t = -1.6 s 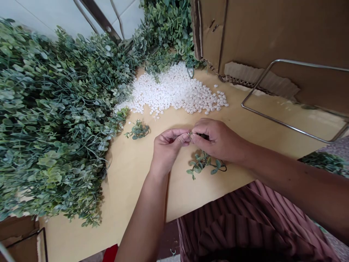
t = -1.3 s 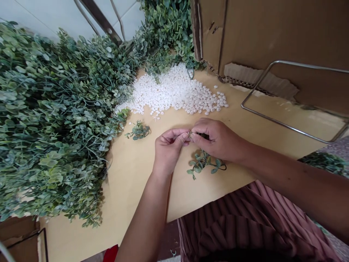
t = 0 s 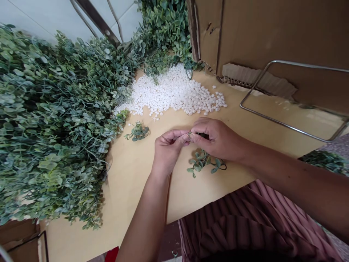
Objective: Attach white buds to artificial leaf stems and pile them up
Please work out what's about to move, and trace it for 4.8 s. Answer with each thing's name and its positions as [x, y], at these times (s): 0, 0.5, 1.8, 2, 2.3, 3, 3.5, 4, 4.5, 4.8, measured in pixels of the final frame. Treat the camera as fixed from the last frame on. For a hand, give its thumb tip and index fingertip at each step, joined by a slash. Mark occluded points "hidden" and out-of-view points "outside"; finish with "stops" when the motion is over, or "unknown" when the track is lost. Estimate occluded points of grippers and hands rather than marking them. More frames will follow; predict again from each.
green artificial leaf sprig: [204, 160] [202, 157] [202, 151] [200, 150] [202, 152] [205, 158] [206, 151] [198, 145] [191, 157] [193, 154]
left hand: [194, 135]/[189, 134] [192, 133]/[190, 131] [197, 155]/[200, 158] [196, 154]/[198, 156] [197, 153]/[200, 150] [195, 147]/[194, 144] [200, 151]/[192, 140] [193, 147]/[188, 144] [187, 141]/[183, 137] [158, 122]/[159, 117]
right hand: [193, 136]/[198, 145] [192, 135]/[200, 143] [201, 121]/[198, 113] [205, 157]/[202, 148] [211, 149]/[205, 151] [208, 140]/[211, 150] [210, 134]/[209, 140] [202, 148]/[193, 132] [190, 144]/[189, 147] [191, 142]/[192, 147]

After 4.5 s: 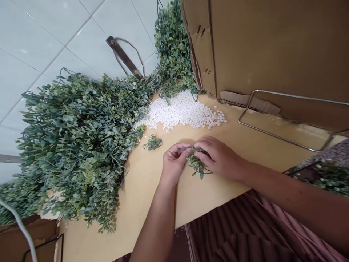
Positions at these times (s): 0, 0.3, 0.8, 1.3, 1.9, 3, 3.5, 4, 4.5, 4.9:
green artificial leaf sprig: [197, 163] [199, 160] [203, 160] [204, 162] [207, 164] [209, 167] [209, 166] [209, 166] [210, 166] [210, 158]
small white bud: hidden hidden [180, 141] [196, 148] [196, 149] [200, 150] [200, 149] [201, 150] [201, 148] [200, 142]
left hand: [194, 149]/[191, 146] [170, 134]/[171, 130] [182, 139]/[181, 138] [199, 149]/[196, 145] [201, 151]/[196, 147] [204, 150]/[200, 147] [204, 150]/[200, 148] [204, 150]/[201, 149] [203, 148]/[200, 146] [215, 165]/[208, 163]
right hand: [197, 152]/[196, 155] [198, 150]/[198, 155] [200, 148]/[203, 154] [201, 151]/[208, 159] [203, 151]/[212, 160] [205, 151]/[211, 158] [205, 151]/[209, 158] [206, 151]/[211, 158] [204, 149]/[207, 156] [202, 145]/[203, 147]

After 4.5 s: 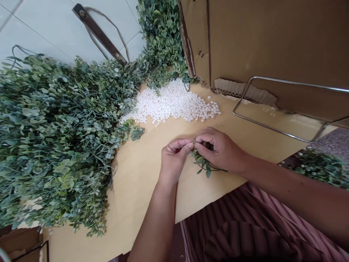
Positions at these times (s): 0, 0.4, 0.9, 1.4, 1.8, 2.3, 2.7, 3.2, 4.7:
green artificial leaf sprig: [203, 162] [204, 153] [193, 151] [191, 146] [191, 147] [196, 152] [198, 150] stops
left hand: [196, 143]/[193, 141] [209, 161]/[201, 159] [195, 152]/[189, 151] [158, 128]/[158, 126] [160, 123]/[161, 124] [193, 143]/[189, 139] [193, 145]/[188, 141] [194, 145]/[189, 141] [198, 146]/[191, 142]
right hand: [197, 144]/[201, 151] [195, 139]/[196, 142] [187, 158]/[184, 151] [190, 147]/[195, 154] [195, 145]/[198, 155] [193, 150]/[201, 158] [195, 147]/[203, 156] [196, 147]/[198, 153] [196, 147]/[197, 153]

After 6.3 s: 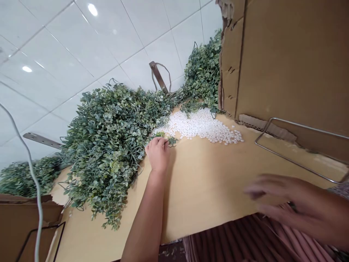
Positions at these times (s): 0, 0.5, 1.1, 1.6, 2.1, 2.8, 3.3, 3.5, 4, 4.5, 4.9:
green artificial leaf sprig: [168, 140] [206, 162] [200, 160] [192, 155] [197, 153] [208, 152] [209, 147] [206, 149] [203, 151] stops
small white bud: hidden hidden hidden hidden hidden hidden [185, 141] [194, 151] [198, 153] stops
left hand: [167, 143]/[169, 143] [193, 160]/[191, 150] [209, 164]/[202, 150] [198, 158]/[194, 152] [196, 157]/[193, 153] [178, 141]/[180, 140] [187, 141]/[185, 141] [198, 149]/[195, 148] [202, 153]/[198, 151] stops

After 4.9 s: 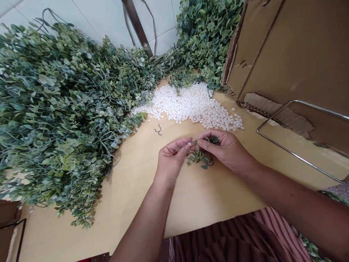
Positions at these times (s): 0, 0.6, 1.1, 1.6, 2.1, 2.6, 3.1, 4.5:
small white bud: [189, 144] [194, 144] [195, 143] [194, 144] [192, 145] [194, 144] [193, 143] [200, 144]
left hand: [196, 145]/[191, 140] [197, 145]/[194, 141] [197, 145]/[194, 141] [197, 145]/[194, 141] [197, 145]/[192, 140] [196, 142]/[194, 141] [197, 143]/[195, 141] [192, 151]/[193, 148]
right hand: [195, 142]/[198, 144] [197, 142]/[198, 143] [197, 143]/[199, 143] [196, 144]/[198, 143] [195, 146]/[194, 146] [193, 147]/[196, 144] [193, 146]/[195, 144] [223, 121]/[226, 151]

